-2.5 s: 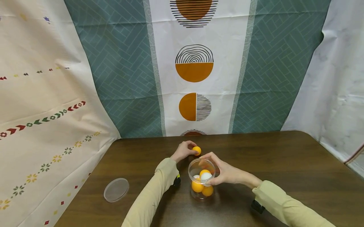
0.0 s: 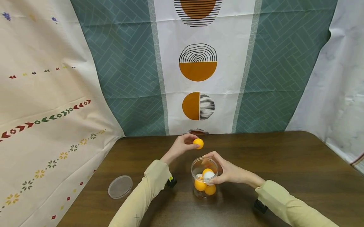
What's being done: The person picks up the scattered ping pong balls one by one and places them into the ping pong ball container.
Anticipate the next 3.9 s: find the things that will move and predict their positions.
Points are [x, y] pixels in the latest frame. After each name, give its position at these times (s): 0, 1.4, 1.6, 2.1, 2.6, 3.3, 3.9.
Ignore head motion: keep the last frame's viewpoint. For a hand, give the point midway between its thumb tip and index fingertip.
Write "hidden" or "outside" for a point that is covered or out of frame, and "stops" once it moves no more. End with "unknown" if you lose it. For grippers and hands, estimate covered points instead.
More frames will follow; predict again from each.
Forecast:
orange ping pong ball: [198, 144] [199, 145] [200, 146] [201, 151] [200, 156] [200, 157] [198, 170]
left hand: [197, 142] [198, 144] [199, 145] [200, 150] [198, 155] stops

